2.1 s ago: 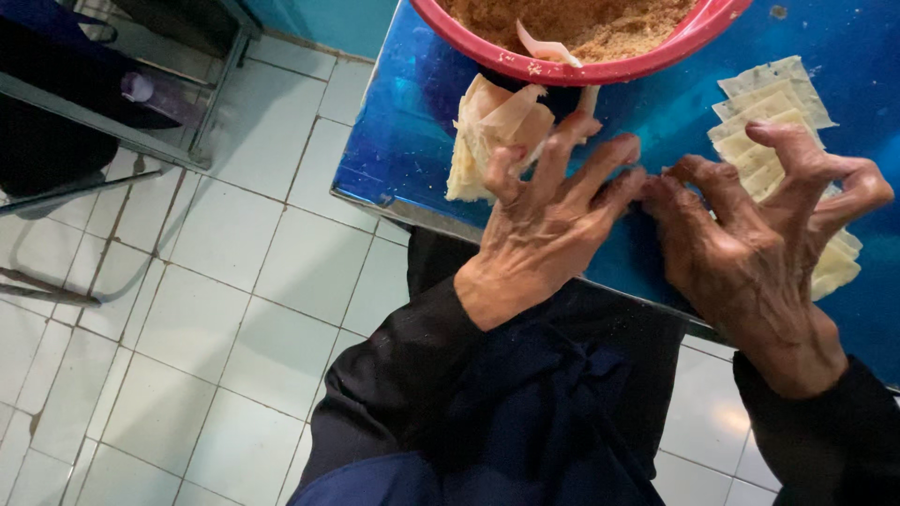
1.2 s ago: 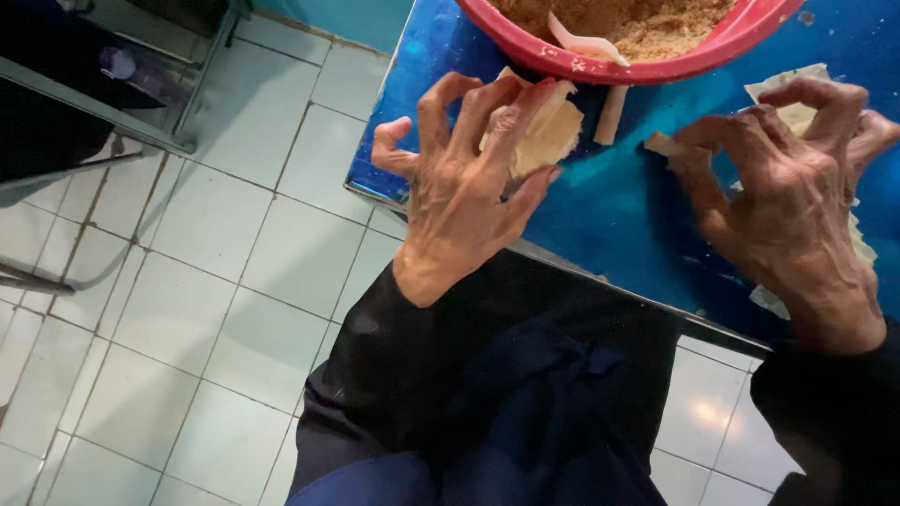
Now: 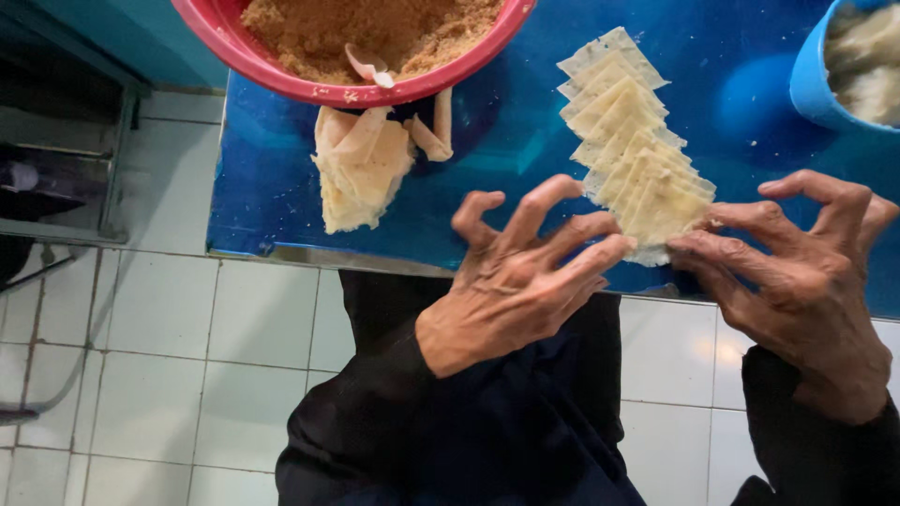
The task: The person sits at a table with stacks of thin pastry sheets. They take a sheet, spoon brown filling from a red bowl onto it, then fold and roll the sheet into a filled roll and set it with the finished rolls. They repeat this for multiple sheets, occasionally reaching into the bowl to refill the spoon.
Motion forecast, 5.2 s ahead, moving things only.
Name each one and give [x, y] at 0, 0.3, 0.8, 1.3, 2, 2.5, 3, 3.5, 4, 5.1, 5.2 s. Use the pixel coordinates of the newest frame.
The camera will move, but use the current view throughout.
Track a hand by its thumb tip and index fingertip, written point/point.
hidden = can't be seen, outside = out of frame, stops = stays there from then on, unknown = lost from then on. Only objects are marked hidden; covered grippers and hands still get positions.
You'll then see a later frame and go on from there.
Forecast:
white plastic spoon: [368, 70] [368, 70] [368, 70] [368, 70] [368, 70] [368, 70] [361, 32] outside outside outside outside
thin pastry sheet: [665, 218] [671, 220] [715, 154] [569, 114] [527, 199] stops
left hand: [594, 275]/[623, 237] [605, 266]/[648, 204] [606, 266]/[643, 203] [535, 242]/[538, 152] [466, 254]/[461, 221] [401, 153]/[286, 57] [400, 152]/[273, 53] [396, 166]/[264, 63] [386, 154]/[255, 57] [388, 154]/[265, 61] [389, 157]/[269, 65]
right hand: [690, 264]/[689, 240] [699, 223]/[714, 202] [772, 121]/[756, 117] [597, 145]/[593, 122] [589, 205]/[582, 175] [362, 46]/[367, 14] [422, 33]/[439, 5] outside outside outside outside

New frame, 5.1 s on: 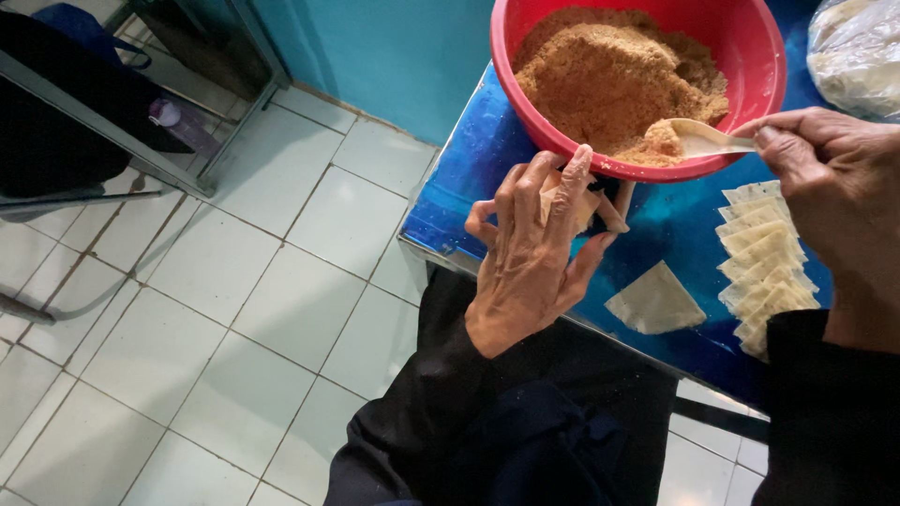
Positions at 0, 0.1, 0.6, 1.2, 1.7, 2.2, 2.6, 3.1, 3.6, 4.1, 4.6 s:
white plastic spoon: [706, 139] [709, 139] [730, 139] [772, 188] [709, 309] [700, 316] [698, 320] [723, 312] [666, 125] [619, 168] [619, 168]
thin pastry sheet: [657, 302] [657, 302] [657, 302] [657, 302] [657, 302] [657, 302] [657, 302] [657, 302] [657, 302] [660, 320] [664, 323]
left hand: [608, 240]/[583, 152] [606, 243]/[581, 155] [602, 242]/[581, 156] [603, 251]/[583, 178] [623, 342]/[617, 317] [628, 335]/[624, 321] [625, 334]/[625, 327] [625, 338]/[624, 325] [620, 339]/[628, 334] [636, 341]/[647, 333] [653, 344]/[667, 331]
right hand: [771, 122]/[752, 121] [775, 124]/[754, 124] [792, 122]/[769, 123] [836, 210]/[800, 209] [763, 320]/[751, 317] [754, 342]/[745, 331] [753, 350]/[741, 337] [787, 336]/[778, 330] [748, 174]/[748, 146] [703, 356]/[724, 336] [704, 356]/[717, 331]

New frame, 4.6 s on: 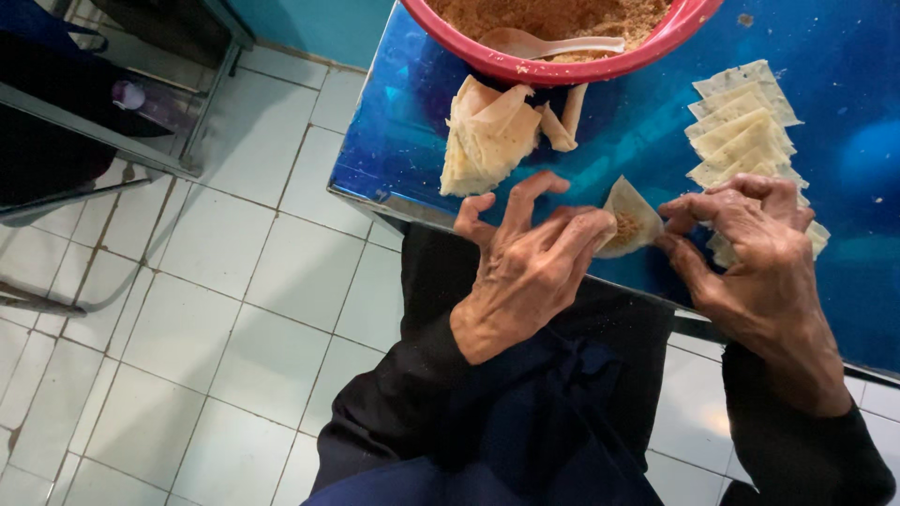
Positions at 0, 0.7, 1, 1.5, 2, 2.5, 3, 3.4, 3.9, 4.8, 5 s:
thin pastry sheet: [629, 222] [630, 220] [625, 221] [622, 217] [624, 217] [626, 210] [627, 212] [630, 209] [632, 205] [632, 208] [630, 201]
left hand: [595, 239]/[605, 222] [591, 232]/[598, 222] [586, 245]/[589, 235] [591, 233]/[588, 231] [592, 230]/[592, 223] [608, 222]/[608, 205] [611, 216]/[618, 207] [618, 227]/[612, 216] [617, 222]/[611, 215] [615, 222]/[625, 191] [613, 219]/[624, 193]
right hand: [659, 247]/[671, 217] [672, 234]/[672, 223] [650, 257]/[642, 227] [626, 261]/[640, 222] [620, 263]/[629, 235] [635, 230]/[630, 209] [644, 228]/[647, 211] [646, 230]/[649, 217] [651, 224]/[652, 211] [637, 230]/[646, 215] [638, 222]/[646, 209]

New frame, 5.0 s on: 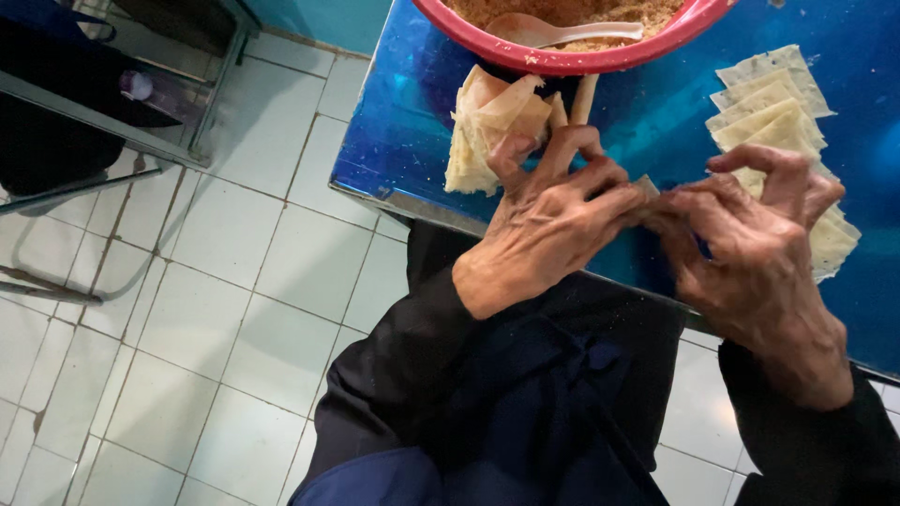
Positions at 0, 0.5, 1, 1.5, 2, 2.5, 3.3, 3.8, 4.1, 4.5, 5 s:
thin pastry sheet: [647, 200] [651, 200] [643, 186] [649, 152] [566, 105] stops
thin pastry sheet: hidden hidden hidden hidden hidden [782, 233] [784, 237] [792, 237] [818, 243] outside [773, 223]
left hand: [628, 221]/[640, 194] [628, 206]/[638, 184] [605, 187]/[635, 138] [528, 172]/[503, 104] [523, 198]/[483, 99] [668, 301]/[698, 232] [728, 304]/[742, 244] [727, 303]/[740, 246] [730, 301]/[744, 245] [727, 301]/[745, 249] [635, 254]/[678, 176]
right hand: [655, 224]/[664, 209] [658, 220]/[663, 205] [655, 217]/[665, 186] [655, 179]/[667, 144] [602, 174]/[618, 133] [780, 283]/[810, 268] [787, 276]/[817, 254] [775, 271]/[804, 262] [878, 241]/[881, 242] outside [810, 183]/[812, 176]

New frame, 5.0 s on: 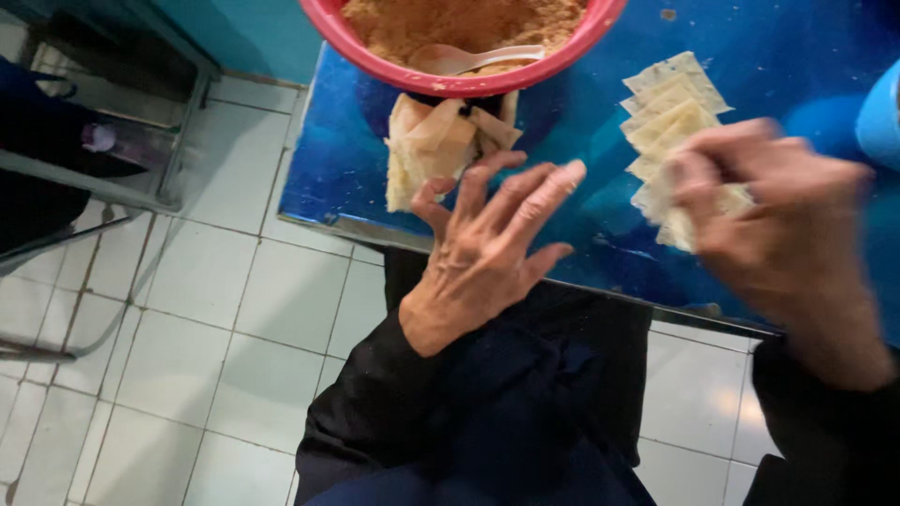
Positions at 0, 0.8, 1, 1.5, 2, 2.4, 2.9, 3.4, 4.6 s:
red plastic bowl of filling: [463, 24] [463, 24] [463, 24] outside outside outside outside outside [408, 18]
white plastic spoon: [474, 59] [474, 59] [474, 59] [443, 31] [434, 26] [425, 32] outside outside [571, 198]
thin pastry sheet: [689, 211] [577, 186] stops
left hand: [560, 250]/[577, 177] [500, 212]/[492, 182] [447, 132]/[422, 52] [424, 101]/[410, 46] [427, 118]/[430, 88] [428, 116]/[428, 89] [429, 114]/[426, 90] [430, 115]/[425, 94] [503, 222]/[493, 209]
right hand: [695, 172]/[698, 166] [621, 142]/[621, 120] outside [480, 23]/[500, 2] [490, 13]/outside [471, 32]/[483, 9] outside outside [614, 205]/[620, 189]

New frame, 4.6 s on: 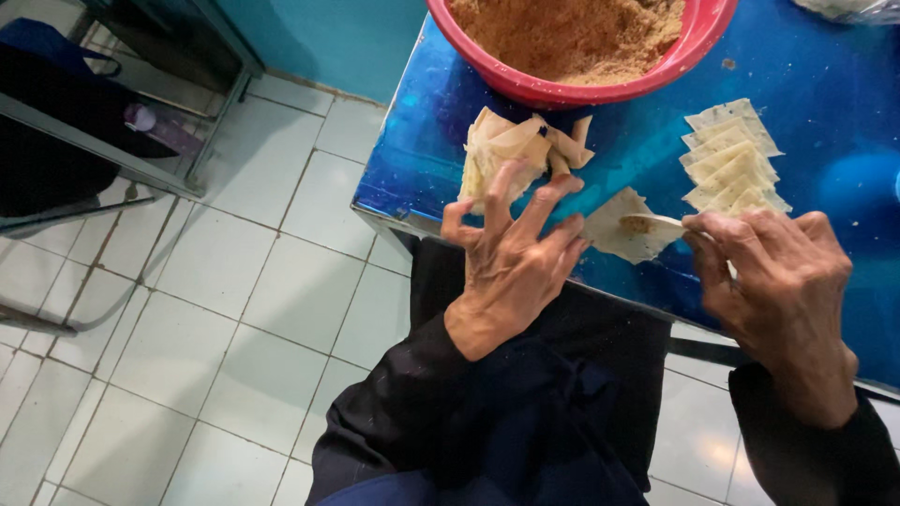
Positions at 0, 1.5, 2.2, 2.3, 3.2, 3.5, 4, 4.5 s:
white plastic spoon: [658, 225] [566, 57] stops
left hand: [577, 241]/[572, 228] [574, 222]/[573, 218] [601, 241]/[621, 217] [602, 240]/[621, 215] [603, 245]/[597, 239] [604, 234]/[598, 226] [612, 232]/[611, 222] [607, 229]/[630, 193]
right hand: [687, 236]/[699, 221] [679, 166]/[668, 137] [661, 257]/[672, 238] [667, 261]/[675, 234] [645, 256]/[647, 232] [631, 274]/[643, 240] [636, 242]/[644, 223] [637, 242]/[641, 226]

